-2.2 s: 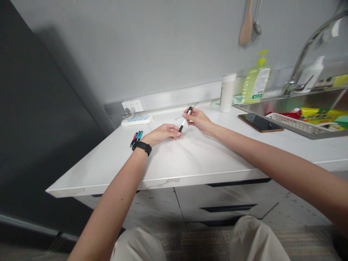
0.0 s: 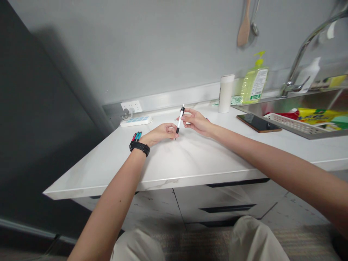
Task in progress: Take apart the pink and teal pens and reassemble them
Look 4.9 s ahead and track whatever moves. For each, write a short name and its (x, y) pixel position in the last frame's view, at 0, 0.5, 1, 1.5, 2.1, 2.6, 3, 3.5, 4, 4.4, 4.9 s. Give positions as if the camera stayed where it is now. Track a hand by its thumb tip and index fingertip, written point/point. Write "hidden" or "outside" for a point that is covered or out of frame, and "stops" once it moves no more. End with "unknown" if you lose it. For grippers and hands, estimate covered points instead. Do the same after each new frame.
white pen with black grip: (180, 120) (181, 122) (183, 121) (187, 125) (187, 125) (192, 124) (193, 128) (201, 130) (196, 134) (193, 131) (192, 132)
left hand: (179, 137)/(178, 132) (178, 136)/(176, 131) (180, 135)/(174, 130) (169, 130)/(162, 138) (170, 134)/(163, 139) stops
right hand: (181, 119)/(181, 115) (180, 116)/(180, 117) (179, 115)/(185, 117) (183, 114)/(183, 111) (183, 116)/(182, 112) (187, 113)/(190, 110) (196, 115)/(194, 112) (194, 118)/(194, 119) (193, 133)/(194, 132) (195, 130)/(192, 127) (194, 132)/(192, 130)

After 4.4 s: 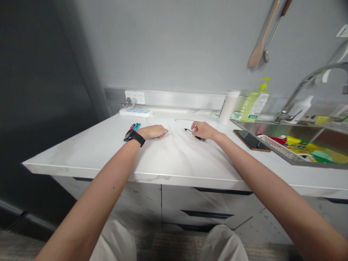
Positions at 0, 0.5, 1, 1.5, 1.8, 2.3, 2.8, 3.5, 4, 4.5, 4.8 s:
teal pen barrel: (137, 128) (137, 128) (137, 128) (137, 128) (137, 128) (137, 126) (137, 125) (152, 125) (177, 125) (180, 122) (178, 121)
black pen grip section: hidden hidden hidden hidden hidden hidden hidden hidden (165, 130) (169, 124) (168, 121)
left hand: (168, 133)/(161, 136) (168, 133)/(161, 136) (168, 134)/(161, 136) (168, 134)/(161, 136) (168, 132)/(161, 137) (138, 128)/(132, 125) (140, 130)/(135, 126) (150, 129)/(146, 130) (172, 129)/(170, 129) (169, 129)/(167, 123) (168, 125)/(165, 121)
right hand: (193, 134)/(191, 131) (192, 136)/(190, 133) (195, 132)/(195, 128) (195, 133)/(194, 131) (195, 133)/(195, 131) (196, 134)/(195, 132) (194, 130)/(194, 130) (192, 129)/(191, 129) (184, 122)/(181, 122) (187, 122)/(186, 121) (185, 123)/(186, 121)

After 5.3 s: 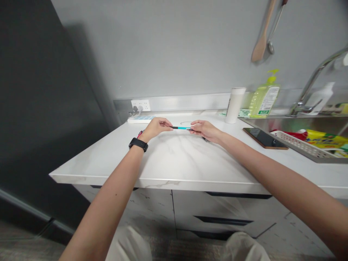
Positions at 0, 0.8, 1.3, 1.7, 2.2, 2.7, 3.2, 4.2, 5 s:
teal pen barrel: (184, 128) (186, 128) (187, 129) (187, 128) (187, 130) (190, 126) (194, 131) (185, 138) (185, 138)
black pen grip section: (174, 128) (175, 128) (174, 129) (174, 133) (173, 136) (169, 139) (167, 137) (175, 136) (169, 134)
thin white ink refill: hidden hidden hidden hidden hidden (179, 132) (175, 138) (186, 128) (196, 122)
left hand: (175, 130)/(172, 127) (177, 128)/(174, 128) (178, 127)/(174, 127) (179, 131)/(178, 133) (181, 135)/(180, 138) (176, 139)/(175, 138) (167, 140)/(170, 139) (181, 135)/(180, 133) (170, 136)/(172, 135)
right hand: (191, 128)/(191, 125) (192, 130)/(193, 123) (192, 130)/(192, 122) (191, 127)/(193, 121) (191, 127)/(192, 121) (194, 124)/(197, 118) (196, 127)/(196, 121) (184, 133)/(183, 133) (192, 122)/(193, 123)

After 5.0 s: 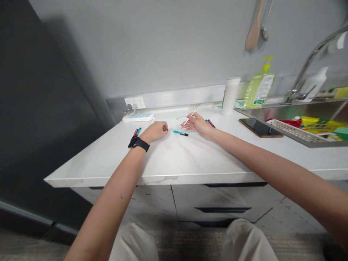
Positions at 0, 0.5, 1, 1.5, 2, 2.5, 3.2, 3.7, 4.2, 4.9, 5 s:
black pen grip section: (165, 130) (164, 130) (163, 131) (163, 131) (164, 132) (171, 134) (174, 135) (171, 137) (170, 138) (169, 129) (170, 129)
thin white ink refill: (191, 116) (185, 122) (184, 137) (182, 139) (182, 139) (182, 139) hidden hidden hidden hidden hidden
left hand: (167, 132)/(168, 131) (176, 134)/(178, 135) (171, 135)/(168, 134) (161, 133)/(162, 132) (161, 134)/(163, 134) (170, 135)/(169, 133) (173, 137)/(173, 133) (172, 136)/(171, 133) (172, 135)/(173, 131) (168, 130)/(172, 128) (168, 131)/(172, 128)
right hand: (187, 116)/(188, 117) (183, 120)/(183, 121) (179, 134)/(177, 127) (182, 134)/(179, 134) (184, 134)/(182, 133) (183, 134)/(183, 134) (178, 138)/(181, 139) (181, 136)/(180, 138) (180, 136)/(179, 138) (178, 138)/(174, 141) (178, 139)/(174, 141)

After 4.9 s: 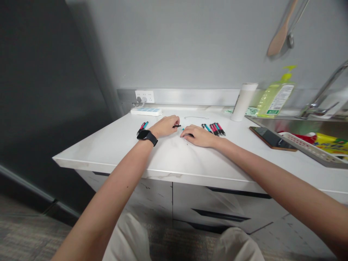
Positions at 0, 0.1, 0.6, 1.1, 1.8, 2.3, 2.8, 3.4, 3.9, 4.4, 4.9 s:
black pen grip section: (177, 126) (177, 127) (178, 128) (179, 128) (182, 128) (176, 130) (178, 131) (182, 129) (183, 128) (183, 128) (182, 121)
left hand: (175, 128)/(179, 126) (176, 128)/(179, 126) (177, 130)/(180, 127) (178, 131)/(178, 131) (179, 129)/(178, 130) (175, 132)/(179, 128) (176, 133)/(178, 131) (179, 131)/(181, 130) (181, 130)/(182, 129) (182, 130)/(184, 130) (180, 122)/(181, 118)
right hand: (185, 137)/(180, 139) (184, 138)/(180, 139) (184, 138)/(180, 140) (181, 138)/(181, 139) (186, 133)/(185, 135) (185, 136)/(183, 137) (188, 131)/(186, 132) (190, 128)/(187, 128) (190, 128)/(187, 128) (189, 127)/(186, 126) (188, 131)/(184, 128)

